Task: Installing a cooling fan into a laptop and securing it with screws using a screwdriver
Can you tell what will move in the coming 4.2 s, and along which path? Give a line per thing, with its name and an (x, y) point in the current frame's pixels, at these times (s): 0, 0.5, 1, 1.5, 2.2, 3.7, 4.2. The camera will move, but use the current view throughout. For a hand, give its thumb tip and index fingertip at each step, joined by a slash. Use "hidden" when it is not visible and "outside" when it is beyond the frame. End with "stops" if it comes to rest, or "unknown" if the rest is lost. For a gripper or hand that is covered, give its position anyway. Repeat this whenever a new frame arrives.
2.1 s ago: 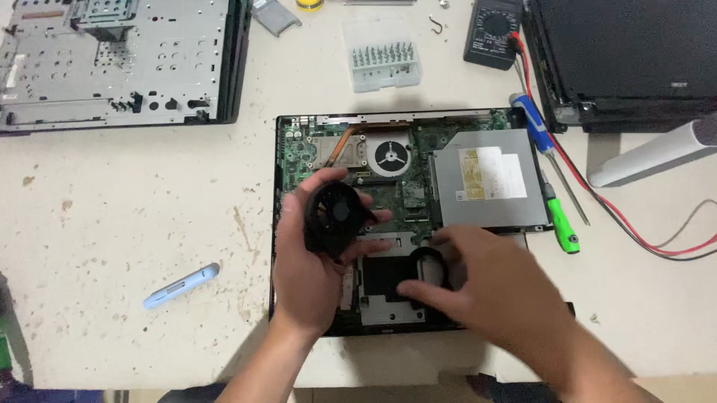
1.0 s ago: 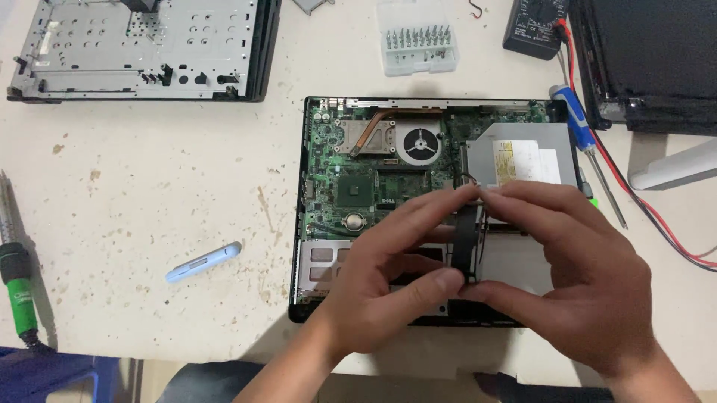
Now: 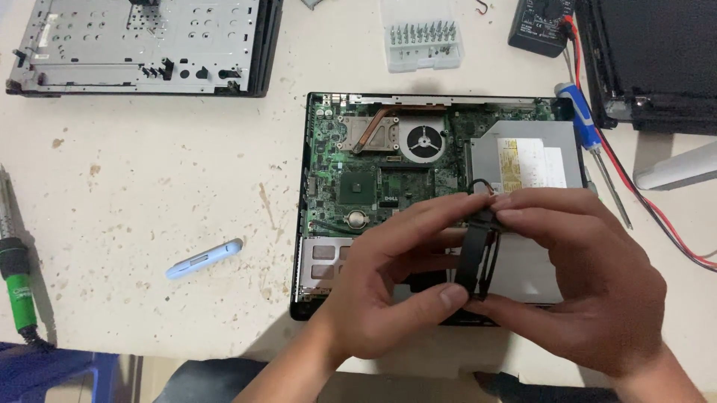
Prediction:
black cooling fan: (473, 253) (477, 253) (470, 250) (468, 234) (478, 260) (467, 258) (464, 240)
black fan cover plate: (491, 257) (494, 255) (484, 252) (487, 234) (496, 255) (482, 256) (480, 242)
left hand: (458, 287)/(479, 199) (466, 284)/(480, 199) (489, 295)/(482, 198) (476, 272)/(479, 196) (491, 326)/(491, 209) (474, 321)/(476, 207) (470, 274)/(466, 193)
right hand: (476, 298)/(509, 215) (481, 300)/(511, 211) (469, 284)/(506, 215) (476, 267)/(509, 194) (500, 313)/(509, 213) (484, 305)/(491, 214) (473, 275)/(506, 208)

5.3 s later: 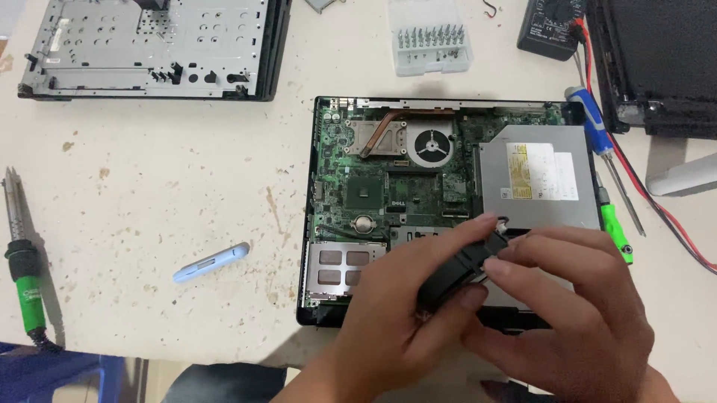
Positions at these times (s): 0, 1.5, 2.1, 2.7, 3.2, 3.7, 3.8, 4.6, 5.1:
black cooling fan: (459, 272) (494, 284) (491, 266) (493, 268) (481, 225) (467, 240) (467, 246) (473, 266) (475, 272)
black fan cover plate: (470, 280) hidden hidden hidden (484, 225) (484, 241) (484, 246) (493, 265) (493, 272)
left hand: (474, 292)/(488, 224) (460, 297)/(481, 275) (454, 282)/(456, 251) (470, 296)/(471, 259) (455, 255)/(447, 228) (471, 280)/(458, 201) (475, 291)/(465, 208) (478, 320)/(476, 220) (477, 321)/(479, 224)
right hand: (466, 299)/(498, 272) (494, 305)/(500, 285) (529, 273)/(534, 240) (517, 269)/(503, 250) (502, 254)/(498, 193) (485, 281)/(475, 209) (492, 289)/(480, 218) (493, 324)/(489, 215) (491, 319)/(484, 220)

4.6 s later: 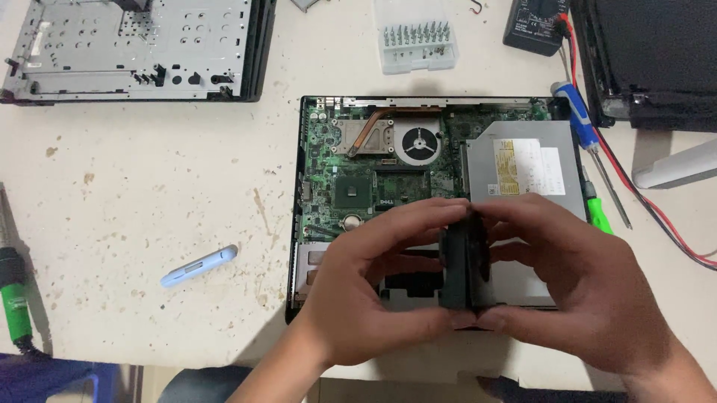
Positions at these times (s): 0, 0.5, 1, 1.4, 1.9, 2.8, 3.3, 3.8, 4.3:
black cooling fan: (459, 261) (462, 267) (470, 263) (471, 276) (468, 304) (440, 291) (437, 298) (458, 262) (439, 244)
black fan cover plate: (479, 260) (480, 267) (473, 261) (474, 268) (478, 294) hidden hidden (458, 256) (439, 244)
left hand: (464, 315)/(460, 215) (463, 317)/(463, 219) (457, 330)/(436, 247) (438, 287)/(438, 254) (445, 284)/(451, 263) (467, 319)/(456, 282) (477, 328)/(462, 284) (423, 258)/(445, 267) (405, 227)/(429, 198)
right hand: (481, 319)/(475, 209) (480, 314)/(471, 215) (506, 280)/(521, 258) (506, 299)/(516, 278) (471, 348)/(486, 315) (477, 287)/(468, 268) (471, 286)/(465, 269) (484, 286)/(491, 270) (484, 257)/(470, 264)

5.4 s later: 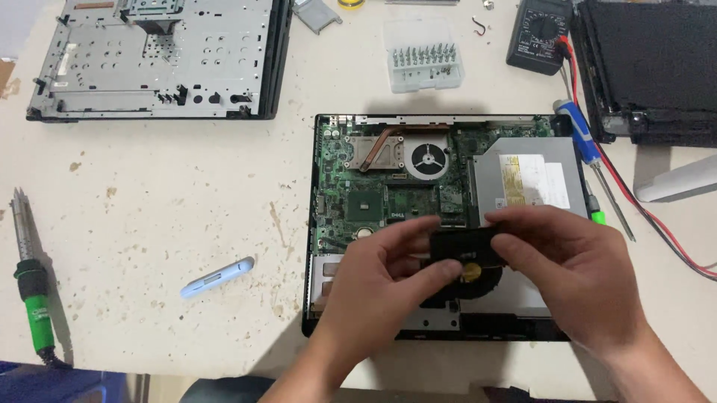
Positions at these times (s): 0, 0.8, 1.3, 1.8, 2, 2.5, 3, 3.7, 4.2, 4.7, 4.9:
black cooling fan: (467, 262) (483, 189) (433, 155) stops
left hand: (455, 266)/(443, 221) (421, 225)/(419, 209) (428, 217)/(417, 189) (429, 214)/(408, 164) (430, 211)/(410, 168) (421, 209)/(414, 167) (424, 210)/(414, 167) (424, 208)/(413, 165) (423, 214)/(412, 165) (279, 184)/(280, 171) (296, 176)/(293, 167)
right hand: (498, 241)/(491, 221) (509, 184)/(513, 155) (448, 141)/(452, 124) (422, 170)/(433, 135) (433, 177)/(433, 142) (441, 173)/(435, 139) (442, 173)/(434, 140) (450, 155)/(429, 140) (447, 170)/(423, 137) (589, 114)/(583, 83) (516, 117)/(508, 97)

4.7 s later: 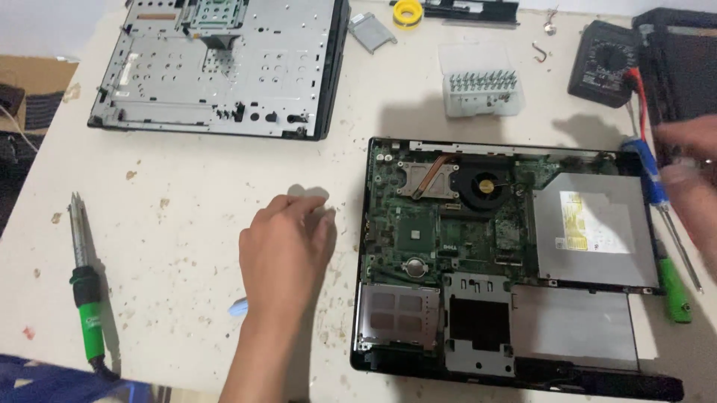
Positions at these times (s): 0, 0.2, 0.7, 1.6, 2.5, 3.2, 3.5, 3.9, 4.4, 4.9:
clear plastic screwdriver bit case: (481, 81) (481, 81) (486, 85) (603, 205) (589, 242) stops
blue-handled screwdriver: (656, 193) (656, 193) (656, 193) (656, 193) (663, 202) outside outside outside outside outside
small screw: hidden hidden hidden hidden hidden hidden hidden (522, 319) (528, 314) (534, 310)
left hand: (324, 218)/(324, 203) (341, 210)/(337, 199) (336, 208)/(345, 207) (336, 209)/(337, 206) (339, 214)/(343, 208) (441, 262)/(440, 226) (499, 303)/(479, 246) (511, 313)/(499, 256) (514, 315)/(504, 264) (515, 305)/(507, 245)
right hand: (666, 169)/(659, 134) (581, 165)/(572, 143) (520, 106)/(516, 109) (658, 258)/(642, 253) (681, 249)/(678, 234) outside outside (689, 383)/outside (697, 356)/outside outside

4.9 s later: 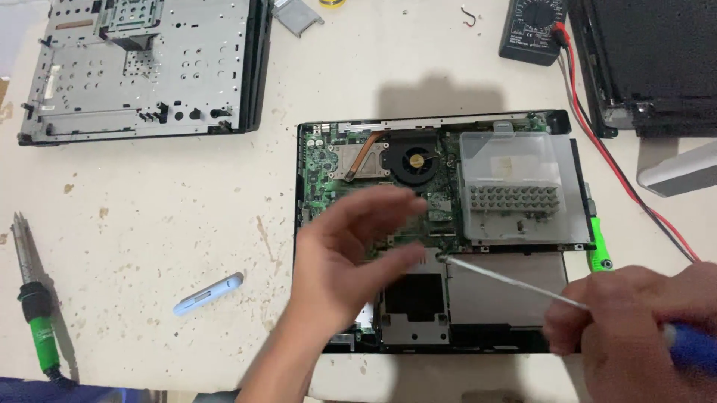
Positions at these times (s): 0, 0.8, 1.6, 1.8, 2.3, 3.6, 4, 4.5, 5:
blue-handled screwdriver: (655, 330) (461, 108) (437, 124) (421, 113) (388, 102) (388, 101) (379, 99) (392, 93) (386, 118)
left hand: (420, 255)/(409, 198) (372, 200)/(375, 155) (372, 205)/(376, 157) (387, 174)/(386, 145) (388, 158)/(393, 153) (462, 228)/(429, 170) (460, 227)/(429, 171) (461, 225)/(429, 169) (465, 225)/(434, 172)
right hand: (606, 268)/(576, 382) (421, 103)/(448, 131) (401, 118)/(428, 131) (385, 125)/(416, 125) (380, 84)/(370, 39) (383, 57)/(347, 19) (349, 60)/(331, 21) (385, 64)/(352, 8) (319, 90)/(319, 63)

